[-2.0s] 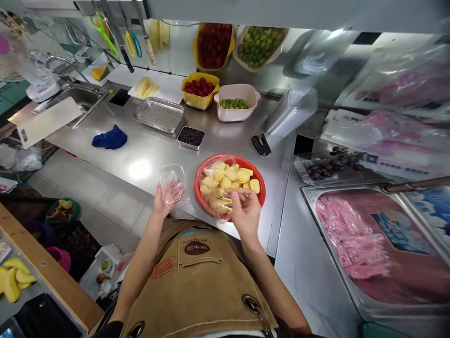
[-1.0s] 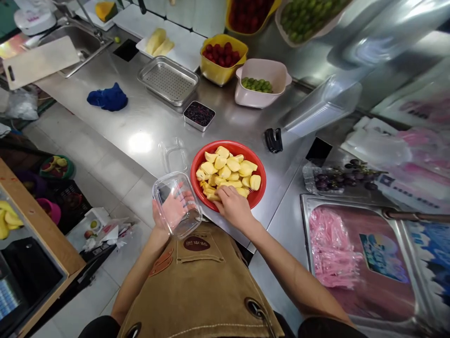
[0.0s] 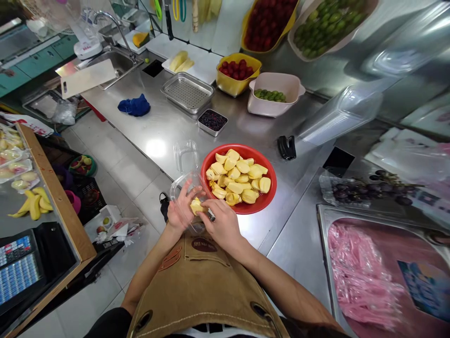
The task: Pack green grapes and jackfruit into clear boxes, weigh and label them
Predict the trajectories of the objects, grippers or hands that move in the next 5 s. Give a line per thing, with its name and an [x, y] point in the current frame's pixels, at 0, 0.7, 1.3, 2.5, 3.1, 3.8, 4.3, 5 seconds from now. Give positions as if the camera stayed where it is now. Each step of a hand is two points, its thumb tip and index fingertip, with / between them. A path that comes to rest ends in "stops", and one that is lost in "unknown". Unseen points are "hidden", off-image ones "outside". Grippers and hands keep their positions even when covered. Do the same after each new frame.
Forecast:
clear plastic box: [190, 201] [180, 201] [185, 198] [184, 201] [191, 201] [193, 206] [186, 202] [187, 204]
yellow jackfruit piece: hidden hidden [180, 213] [181, 217] [192, 218] [189, 221] [183, 217] [186, 219]
yellow jackfruit piece: hidden hidden hidden [233, 190] [190, 189] [192, 194] [186, 192] [188, 191]
yellow jackfruit piece: hidden hidden hidden hidden hidden hidden [223, 164] [179, 201]
left hand: [173, 201]/[191, 180] [158, 197]/[183, 178] [165, 195]/[189, 181] [160, 193]/[189, 179] [176, 200]/[192, 183] [170, 200]/[195, 182] [163, 196]/[191, 180] [168, 194]/[185, 190]
right hand: [199, 210]/[198, 208] [222, 172]/[212, 166] [184, 219]/[174, 208] [231, 187]/[234, 182] [187, 193]/[191, 188] [220, 166]/[221, 161] [221, 171]/[223, 164] [191, 188]/[185, 180]

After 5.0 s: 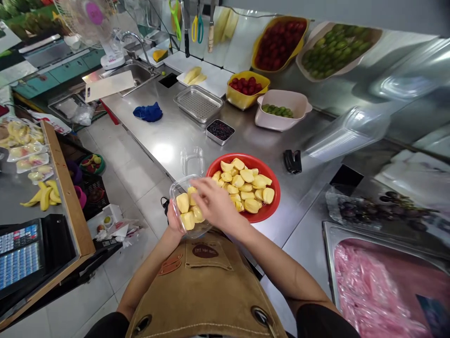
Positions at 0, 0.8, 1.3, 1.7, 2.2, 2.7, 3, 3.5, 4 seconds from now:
clear plastic box: [190, 207] [193, 206] [201, 211] [199, 211] [194, 211] [194, 204] [193, 204] [186, 208] [190, 204]
yellow jackfruit piece: [198, 214] [199, 216] [206, 222] [203, 222] [200, 222] [198, 213] hidden hidden hidden
yellow jackfruit piece: [192, 194] [196, 196] [198, 198] [199, 200] [200, 202] [195, 196] stops
yellow jackfruit piece: [183, 203] [184, 202] [192, 206] [190, 206] [187, 206] [186, 202] [189, 201] [182, 203] [182, 200]
yellow jackfruit piece: hidden [246, 173] [189, 192] [187, 196] [187, 192] [184, 188] stops
yellow jackfruit piece: hidden hidden hidden hidden hidden [204, 215] [199, 213] [191, 220] [195, 215]
left hand: [173, 195]/[189, 193] [173, 193]/[201, 189] [182, 196]/[197, 191] unknown
right hand: [196, 190]/[191, 182] [247, 177]/[246, 169] [197, 200]/[188, 197] [201, 205]/[186, 199] [242, 186]/[233, 182] [207, 216]/[202, 211] [201, 215]/[194, 207] [197, 226]/[194, 208] [253, 185]/[259, 176]

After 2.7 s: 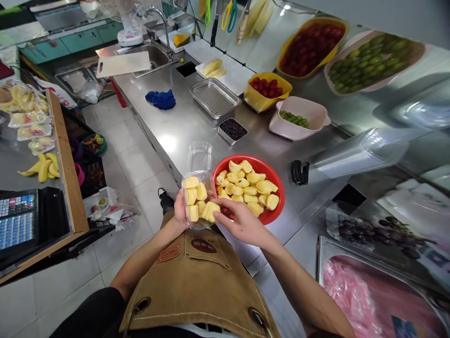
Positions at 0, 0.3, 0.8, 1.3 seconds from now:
clear plastic box: [199, 199] [197, 199] [190, 201] [195, 198]
yellow jackfruit piece: [193, 213] [192, 213] [184, 214] [187, 211]
yellow jackfruit piece: [210, 211] [204, 209] [197, 214] [199, 210]
right hand: [213, 213]/[208, 207] [206, 211]/[200, 202] [202, 221]/[201, 203] [260, 189]/[266, 181]

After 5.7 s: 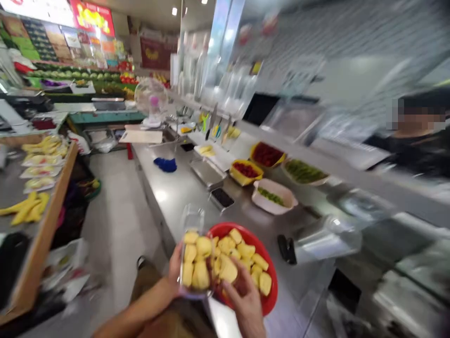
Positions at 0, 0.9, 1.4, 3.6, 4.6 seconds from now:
clear plastic box: hidden [192, 268] [189, 265] outside outside
yellow jackfruit piece: hidden [184, 285] [178, 280] outside outside
right hand: [221, 277]/[224, 252] [186, 268]/[182, 255] [231, 239]/[234, 234] outside outside

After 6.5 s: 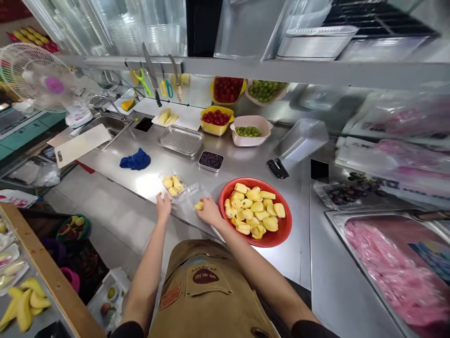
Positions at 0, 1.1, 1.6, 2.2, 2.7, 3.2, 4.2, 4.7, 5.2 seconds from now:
clear plastic box: [195, 198] [203, 204] [200, 203] [201, 201] [197, 203] [201, 204] stops
yellow jackfruit piece: hidden [227, 192] [219, 200] [209, 209] stops
yellow jackfruit piece: hidden hidden hidden [281, 212] [200, 200] [199, 202] hidden hidden hidden
yellow jackfruit piece: hidden hidden hidden hidden hidden hidden [243, 206] [205, 199] [207, 199]
right hand: [198, 210]/[200, 202] [224, 195]/[224, 188] [209, 215]/[206, 213] [279, 211]/[280, 207] [199, 202]/[198, 199] [197, 203]/[200, 200] [241, 204]/[240, 204] [206, 202]/[206, 202] [239, 190]/[239, 186]

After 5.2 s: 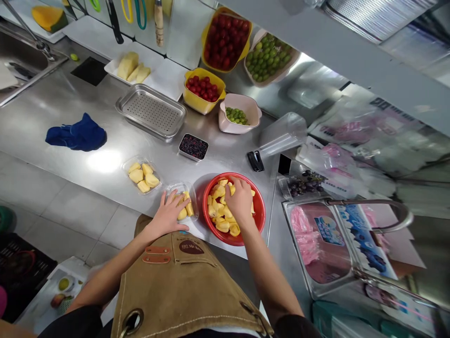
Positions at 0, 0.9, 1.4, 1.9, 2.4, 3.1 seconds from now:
yellow jackfruit piece: [231, 190] [176, 190] [178, 189] [178, 189] [178, 189] hidden
yellow jackfruit piece: hidden hidden hidden [245, 191] [193, 198] hidden
left hand: [187, 229]/[190, 201] [175, 203]/[169, 191] [174, 203]/[174, 189] [175, 202]/[176, 187] [173, 199]/[166, 185] [185, 207]/[185, 195]
right hand: [224, 187]/[223, 180] [181, 194]/[176, 189] [225, 185]/[221, 181] [246, 194]/[246, 190] [192, 201]/[195, 194] [253, 170]/[255, 169]

